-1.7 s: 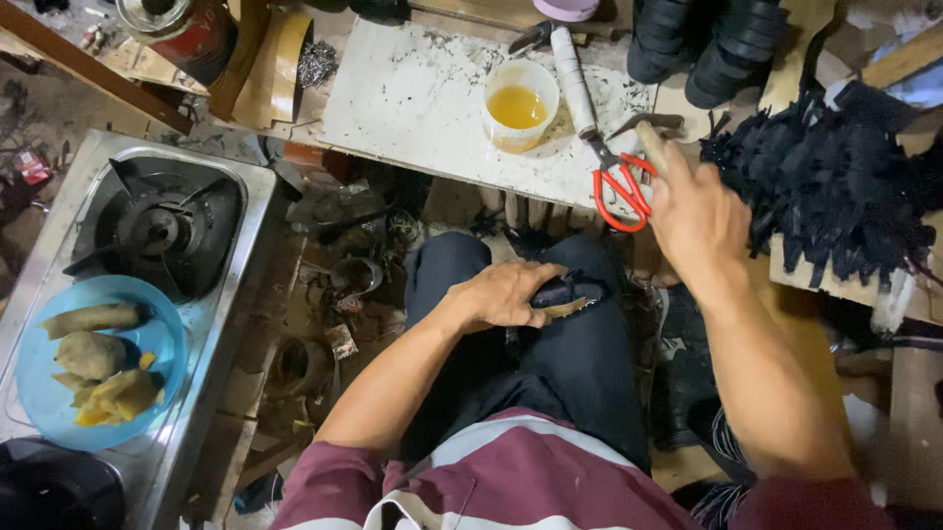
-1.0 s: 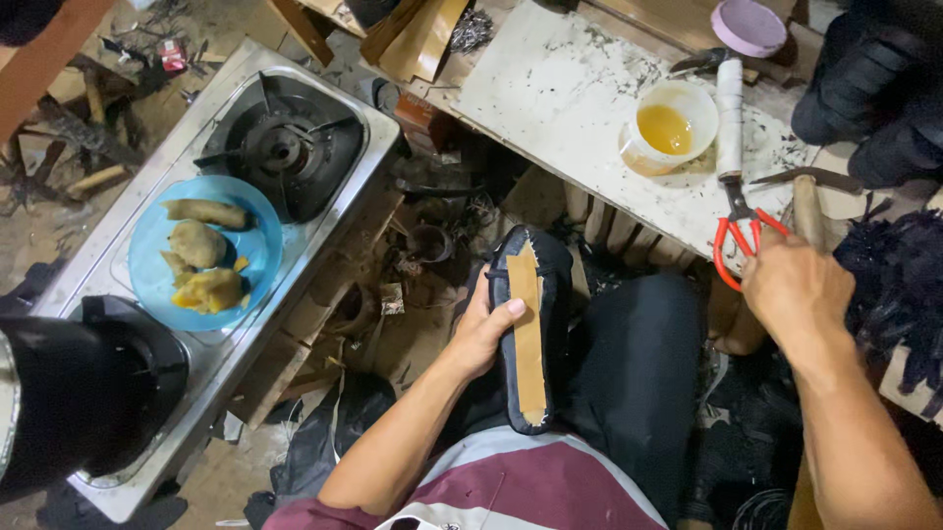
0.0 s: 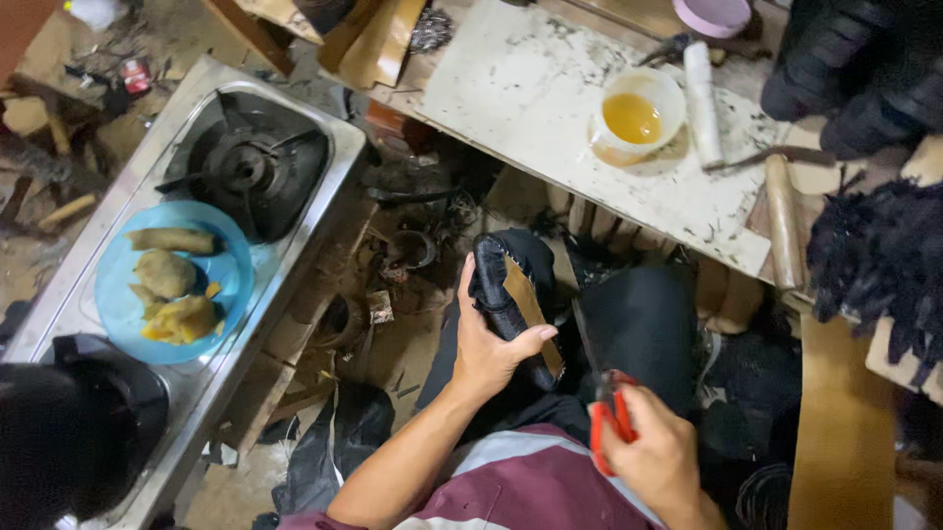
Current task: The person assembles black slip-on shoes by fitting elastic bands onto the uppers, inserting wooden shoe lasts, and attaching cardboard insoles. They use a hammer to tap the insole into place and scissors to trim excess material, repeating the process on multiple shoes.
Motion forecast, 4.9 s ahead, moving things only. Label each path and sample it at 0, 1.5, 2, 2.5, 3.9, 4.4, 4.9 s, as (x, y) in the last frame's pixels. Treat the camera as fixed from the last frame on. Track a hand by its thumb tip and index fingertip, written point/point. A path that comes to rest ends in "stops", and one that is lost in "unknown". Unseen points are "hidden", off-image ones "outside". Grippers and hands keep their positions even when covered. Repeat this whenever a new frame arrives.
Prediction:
red-handled scissors: (606, 390) (570, 388) (571, 388) (685, 289) (748, 186) stops
black slip-on shoe on wooden last: (519, 312) (520, 322) (522, 327) (473, 337) (499, 351) (513, 362) (511, 363)
left hand: (549, 334)/(473, 258) (554, 363)/(483, 286) (551, 370)/(488, 283) (440, 299)/(477, 295) (469, 353)/(482, 308) (496, 354)/(504, 310) (498, 348)/(508, 308)
right hand: (598, 413)/(614, 387) (567, 417)/(584, 381) (568, 409)/(586, 396) (668, 310)/(691, 302) (594, 248)/(592, 231) (539, 325)/(530, 295) (541, 331)/(536, 309)

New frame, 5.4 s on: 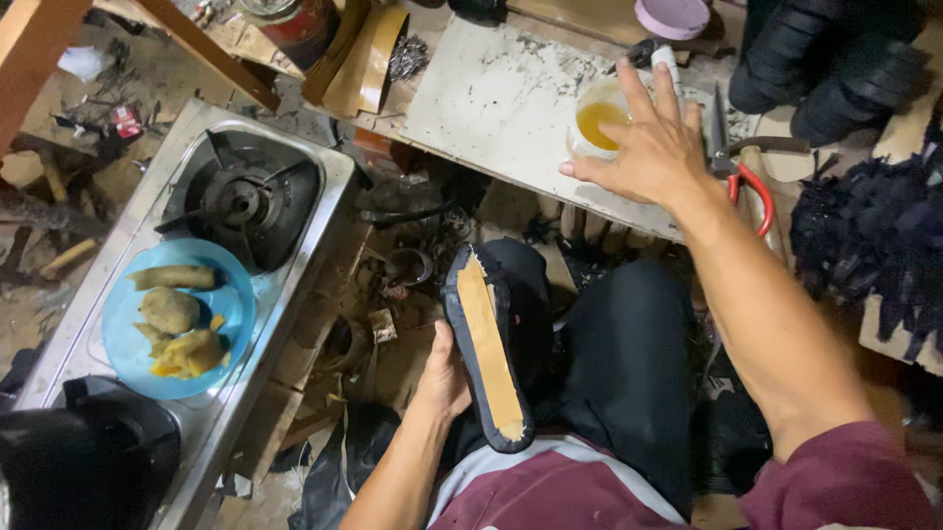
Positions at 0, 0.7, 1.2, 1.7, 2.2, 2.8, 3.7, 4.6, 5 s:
black slip-on shoe on wooden last: (488, 349) (496, 357) (504, 350) (493, 345) (501, 338) (515, 342) (523, 346) (518, 368) (539, 352)
left hand: (438, 324)/(492, 307) (448, 342)/(500, 312) (461, 342)/(503, 299) (440, 327)/(492, 301) (453, 333)/(497, 291) (474, 312)/(514, 282) (497, 302)/(525, 281) (494, 318)/(540, 314) (469, 360)/(499, 362)
right hand: (573, 177)/(601, 136) (538, 327)/(529, 294) (533, 325)/(530, 297) (571, 166)/(602, 127) (581, 230)/(581, 223) (541, 324)/(519, 294) (544, 334)/(552, 289) (592, 295)/(581, 236) (623, 304)/(628, 229)

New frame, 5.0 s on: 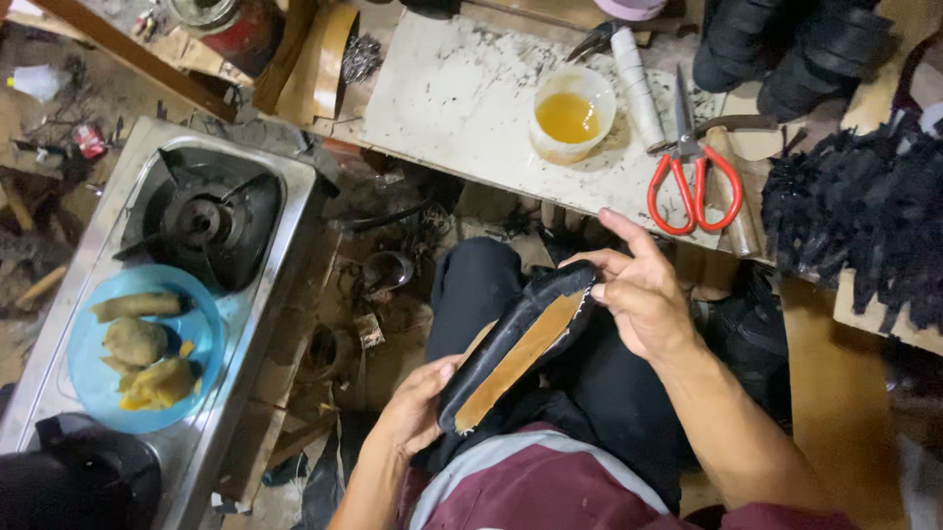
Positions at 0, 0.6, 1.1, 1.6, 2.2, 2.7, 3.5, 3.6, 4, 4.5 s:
black slip-on shoe on wooden last: (517, 347) (492, 25) outside outside stops
black slip-on shoe on wooden last: hidden outside outside outside outside (399, 181) (594, 380) (598, 383) (599, 380) (622, 400)
left hand: (451, 360)/(482, 358) (435, 85)/(456, 84) outside outside outside (373, 242)/(389, 217) (566, 420)/(549, 356) (587, 450)/(560, 356) (613, 454)/(565, 348) (613, 437)/(589, 358)
right hand: (598, 291)/(599, 215) (685, 353)/(692, 327) (662, 407)/(665, 401) (646, 419)/(644, 417) (653, 438)/(649, 441) (710, 414)/(713, 394) (942, 255)/outside outside outside outside

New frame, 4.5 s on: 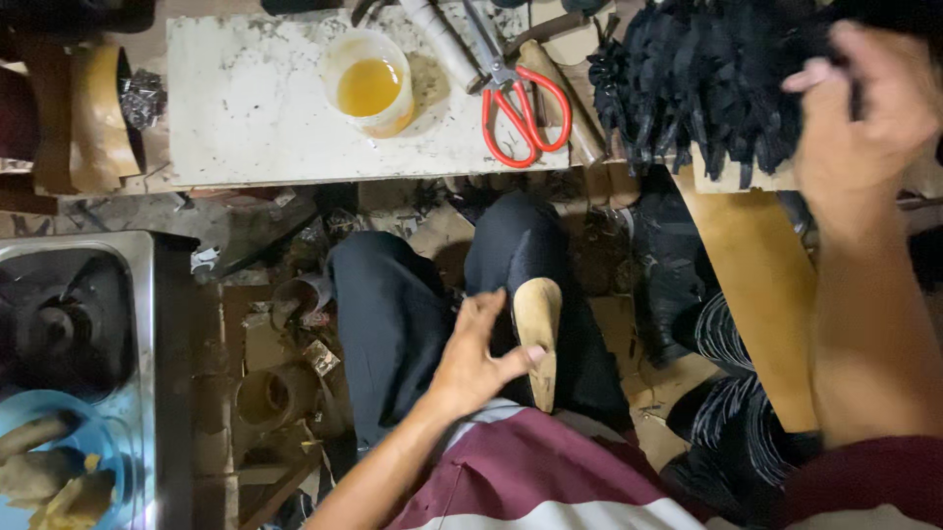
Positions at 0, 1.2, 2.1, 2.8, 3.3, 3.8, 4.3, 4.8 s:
black ruffled elastic band: (840, 66) (546, 270) (547, 272) (544, 275) (543, 275) (540, 276) (541, 277) (535, 285)
left hand: (539, 355)/(501, 290) (505, 265)/(507, 283) (512, 264)/(510, 281) (509, 267)/(507, 285) (508, 268)/(506, 285) (500, 271)/(500, 288) (499, 274)/(501, 283) (492, 279)/(494, 285)
right hand: (831, 71)/(836, 46) (606, 267)/(600, 264) (606, 266)/(604, 264) (597, 277)/(597, 273) (594, 277)/(595, 275) (594, 278)/(595, 277) (588, 280)/(589, 278) (589, 285)/(590, 281)

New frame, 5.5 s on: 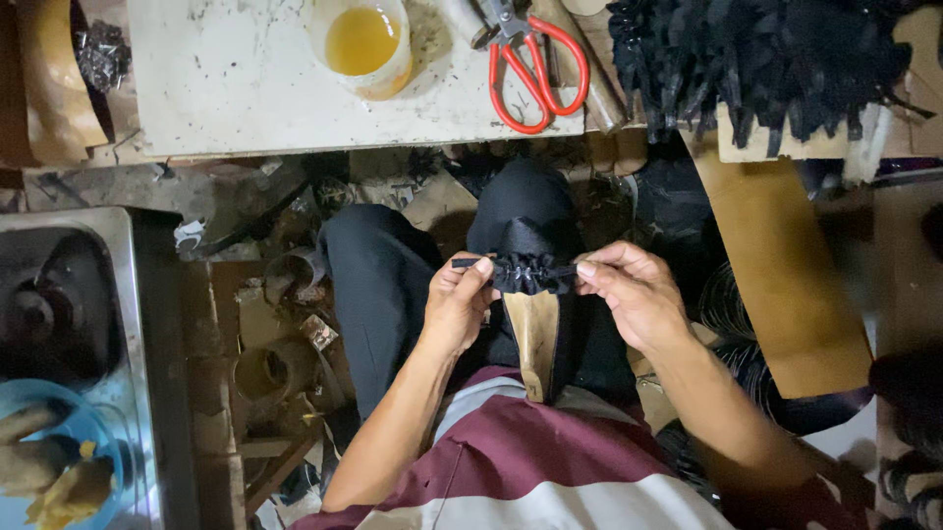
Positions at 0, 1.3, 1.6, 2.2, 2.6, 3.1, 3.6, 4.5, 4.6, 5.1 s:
black slip-on shoe on wooden last: (532, 312) (554, 312) (559, 313) (567, 315) (577, 321) (591, 323) (620, 418) (593, 398) (585, 379) (524, 265)
black ruffled elastic band: (530, 274) (559, 280) (566, 282) (580, 287) (593, 301) (618, 308) (571, 391) (606, 433) (606, 404) (567, 233)
left hand: (484, 263)/(488, 263) (511, 267)/(514, 268) (521, 265)/(523, 268) (535, 267)/(535, 273) (549, 278)/(550, 279) (571, 284)/(575, 285) (568, 421)/(558, 385) (567, 444)/(587, 366) (563, 412)/(585, 339) (553, 303)/(541, 226)
right hand: (588, 269)/(588, 265) (611, 274)/(606, 263) (620, 278)/(618, 268) (622, 294)/(606, 269) (634, 312)/(608, 276) (667, 316)/(631, 284) (650, 441)/(624, 392) (639, 424)/(604, 367) (637, 389)/(603, 339) (645, 219)/(628, 199)

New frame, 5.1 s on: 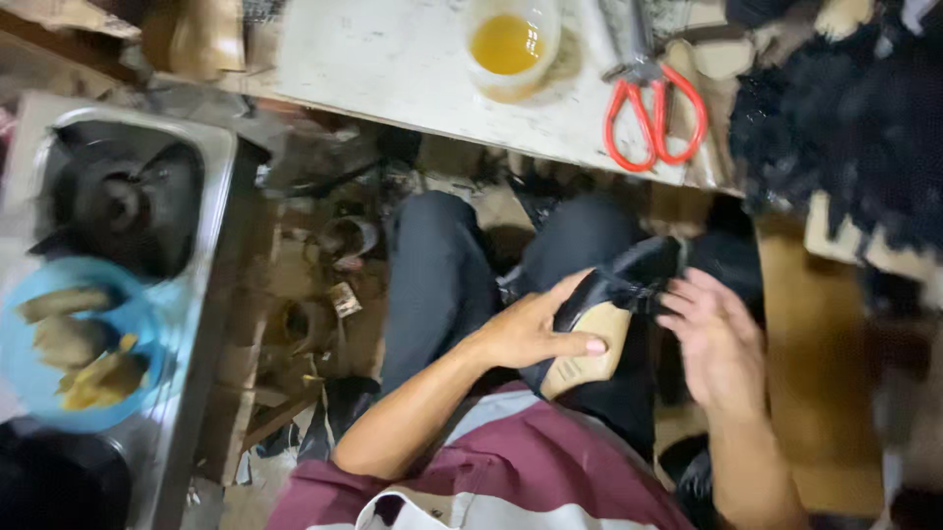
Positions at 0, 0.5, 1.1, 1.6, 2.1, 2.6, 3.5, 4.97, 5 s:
black slip-on shoe on wooden last: (607, 314) (514, 248) (507, 251) (512, 251) (518, 277) (518, 264) (535, 272) (557, 338) (556, 339)
black ruffled elastic band: (628, 291) (570, 250) (568, 252) (568, 245) hidden hidden hidden hidden hidden
tan cardboard insole strip: (226, 31) (226, 31) outside (507, 271) (534, 276) (521, 274) (543, 282) (558, 348) (557, 348)
left hand: (596, 354)/(603, 277) (449, 195)/(444, 173) (227, 24)/(221, 26) (450, 268)/(446, 274) (442, 277)/(451, 251) (441, 264)/(457, 243) (512, 292)/(493, 249) (562, 355)/(551, 301) (562, 353)/(550, 302)
right hand: (702, 301)/(688, 276) (567, 301)/(574, 263) (562, 311)/(566, 277) (571, 303)/(586, 262) (592, 277)/(596, 254) (577, 277)/(581, 256) (573, 286)/(576, 267) (571, 314)/(577, 297) (572, 311)/(576, 297)

